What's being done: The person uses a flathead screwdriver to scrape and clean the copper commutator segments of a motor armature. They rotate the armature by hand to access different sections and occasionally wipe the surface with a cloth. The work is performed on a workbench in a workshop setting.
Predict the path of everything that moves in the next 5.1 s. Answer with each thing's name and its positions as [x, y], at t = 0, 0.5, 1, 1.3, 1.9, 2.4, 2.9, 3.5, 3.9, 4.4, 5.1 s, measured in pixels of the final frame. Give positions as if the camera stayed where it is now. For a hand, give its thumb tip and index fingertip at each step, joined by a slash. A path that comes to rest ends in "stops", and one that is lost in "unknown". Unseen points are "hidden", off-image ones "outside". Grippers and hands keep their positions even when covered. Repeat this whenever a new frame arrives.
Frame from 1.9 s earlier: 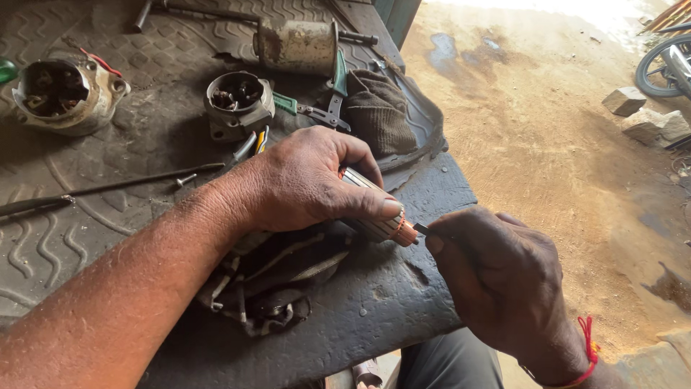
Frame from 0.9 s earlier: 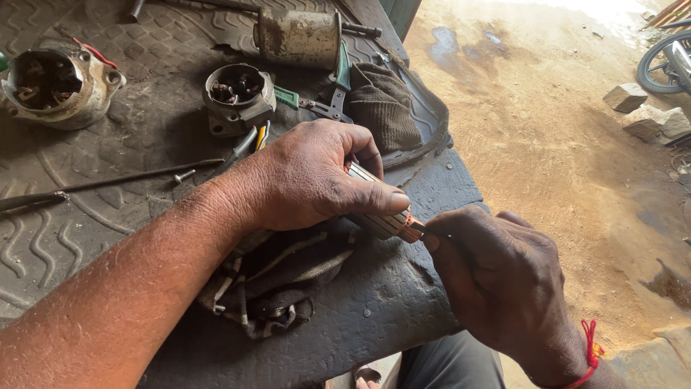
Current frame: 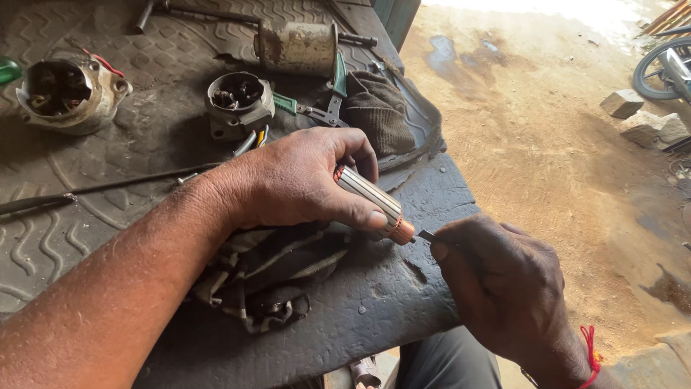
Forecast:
motor armature with copper commutator: [373, 202] [375, 205] [373, 206] [373, 207] [369, 201] [372, 202] [372, 132] [349, 137] [357, 138] [353, 147] [359, 153]
short flat hacksaw blade piece: [426, 236] [417, 222] [412, 227] [406, 223] [444, 240] [431, 226] [355, 254] [341, 211] stops
dark cloth with pale stripes: [272, 270] [272, 270] [272, 270] [272, 270] [272, 270] [272, 270] [272, 270] [275, 282] [571, 217] [411, 193] [406, 208]
left hand: [383, 228]/[368, 185] [389, 199]/[370, 196] [387, 201]/[364, 193] [386, 203]/[363, 194] [380, 196]/[359, 184] [380, 214]/[365, 186] [349, 111]/[355, 112] [353, 137]/[346, 118] [355, 131]/[348, 120] [346, 123]/[347, 137] [350, 124]/[352, 145]
right hand: [448, 251]/[443, 247] [431, 237]/[433, 232] [426, 242]/[430, 238] [418, 238]/[422, 234] [459, 253]/[456, 249] [451, 240]/[446, 231] [373, 260]/[370, 248] [349, 301]/[364, 289] outside/[643, 170] [426, 149]/[408, 148] [402, 164]/[403, 154]

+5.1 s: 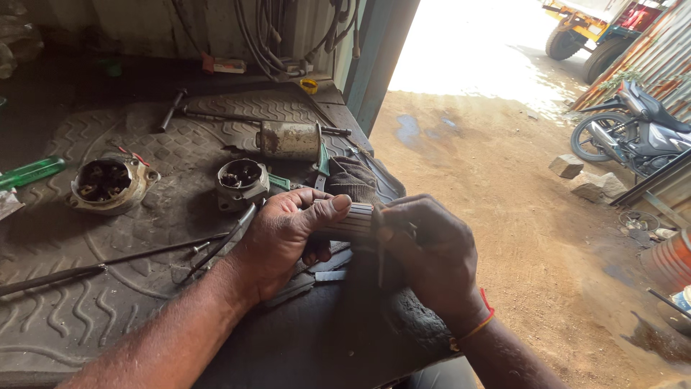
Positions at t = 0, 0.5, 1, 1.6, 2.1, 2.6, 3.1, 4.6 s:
motor armature with copper commutator: [349, 220] [354, 221] [346, 217] [359, 224] [349, 225] [376, 233] [363, 226] [351, 224]
dark cloth with pale stripes: [391, 265] [384, 255] [377, 258] [394, 257] [387, 264] [392, 267] [420, 221] [392, 254]
left hand: [340, 198]/[343, 214] [368, 233]/[356, 208] [355, 222]/[350, 199] [364, 248]/[355, 208] [357, 256]/[351, 206] [348, 243]/[378, 206] [360, 253]/[364, 201] [358, 257]/[361, 201]
right hand: [385, 228]/[385, 219] [401, 209]/[389, 210] [389, 223]/[387, 212] [404, 211]/[398, 206] [396, 225]/[396, 218] [407, 214]/[401, 211] [439, 228]/[435, 219] [406, 224]/[395, 210]

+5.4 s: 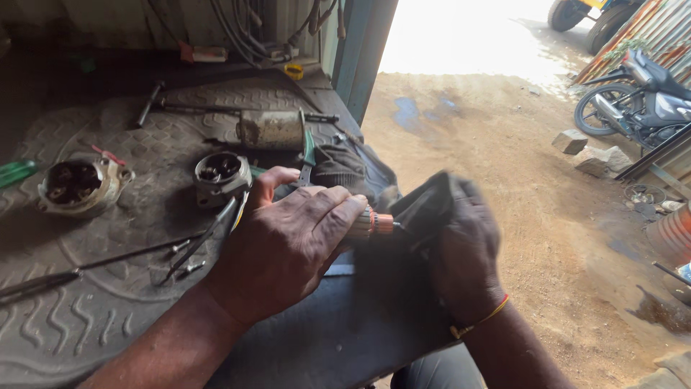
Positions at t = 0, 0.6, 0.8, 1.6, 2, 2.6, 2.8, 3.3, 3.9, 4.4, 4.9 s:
motor armature with copper commutator: [361, 224] [360, 226] [368, 222] [352, 220] [369, 228] [359, 218] [359, 220] [358, 218] [362, 221] [355, 215] [337, 198]
dark cloth with pale stripes: [419, 232] [384, 257] [384, 255] [373, 264] [386, 260] [379, 251] [375, 252] [414, 247] [382, 266] [405, 251] [401, 250]
left hand: [345, 232]/[360, 199] [341, 224]/[361, 195] [348, 224]/[368, 194] [357, 222]/[352, 194] [353, 222]/[363, 195] [347, 215]/[357, 188] [349, 215]/[356, 190] [346, 215]/[362, 186] [347, 221]/[364, 191] [358, 219]/[358, 183] [358, 226]/[337, 171]
right hand: [441, 179]/[423, 185] [384, 212]/[378, 204] [390, 205]/[378, 198] [377, 221]/[377, 209] [404, 193]/[391, 197] [396, 203]/[382, 194] [384, 214]/[373, 207] [430, 196]/[434, 182] [374, 224]/[377, 216] [423, 193]/[410, 188] [432, 189]/[418, 184]

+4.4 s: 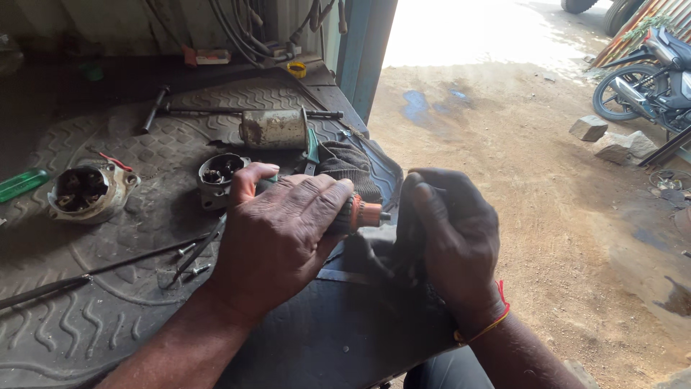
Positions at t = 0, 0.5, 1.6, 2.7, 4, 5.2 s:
motor armature with copper commutator: [348, 214] [329, 198] [339, 222] [341, 224] [372, 252] [377, 250]
short flat hacksaw blade piece: [343, 277] [343, 277] [343, 277] [350, 293] [446, 220] [422, 229]
dark cloth with pale stripes: [402, 249] [398, 247] [325, 169] stops
left hand: [351, 218]/[349, 182] [352, 225]/[327, 170] [355, 241]/[344, 200] [355, 252]/[351, 200] [384, 284]/[377, 232] [392, 276]/[378, 235]
right hand: [415, 189]/[403, 184] [426, 185]/[412, 180] [352, 284]/[363, 266] [376, 309]/[377, 298] [456, 250]/[472, 204] [439, 254]/[433, 225]

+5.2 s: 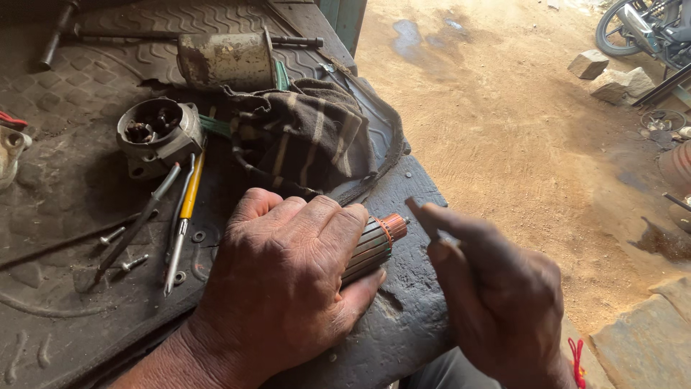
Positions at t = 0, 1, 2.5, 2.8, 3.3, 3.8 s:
motor armature with copper commutator: [365, 246] [361, 249] [374, 266] [377, 260] stops
short flat hacksaw blade piece: [422, 218] [414, 220] hidden hidden [273, 213] [273, 213]
dark cloth with pale stripes: [302, 135] [302, 135] [283, 146] [277, 147] outside outside
left hand: [382, 278]/[367, 227] [387, 279]/[356, 234] [389, 298]/[363, 224] [387, 305]/[359, 222] [385, 301]/[353, 243] [382, 306]/[353, 249]
right hand: [441, 247]/[434, 210] [429, 243]/[421, 212] [314, 191]/[309, 188] [307, 169]/[301, 171] outside outside

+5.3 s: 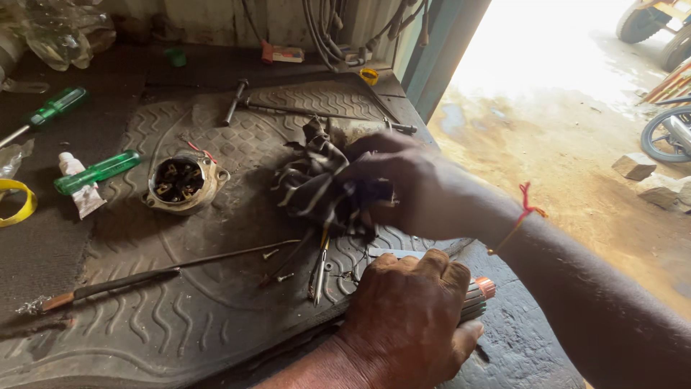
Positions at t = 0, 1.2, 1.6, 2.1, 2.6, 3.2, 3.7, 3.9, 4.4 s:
motor armature with copper commutator: [471, 299] [463, 293] [446, 291] [456, 298] [459, 296] [461, 294] [455, 295] [456, 291] [448, 293]
grey-brown knitted rag: [365, 194] [370, 176] stops
slim dark screwdriver-like scraper: [103, 289] [315, 224] [537, 303] [566, 268] [577, 278] [573, 283] [580, 284] [569, 288] [568, 292]
left hand: [476, 335]/[453, 276] [474, 332]/[450, 285] [463, 327]/[445, 276] [473, 329]/[469, 283] [476, 328]/[454, 278] [479, 326]/[458, 279] [481, 320]/[444, 284] [482, 315]/[445, 283] [472, 320]/[432, 288]
right hand: [364, 212]/[345, 176] [415, 203]/[422, 167] [550, 287]/[546, 283] [539, 275]/[547, 256] [540, 282]/[559, 268] [537, 291]/[562, 281] [539, 285]/[566, 275] [532, 292]/[553, 281] [532, 293]/[555, 284]

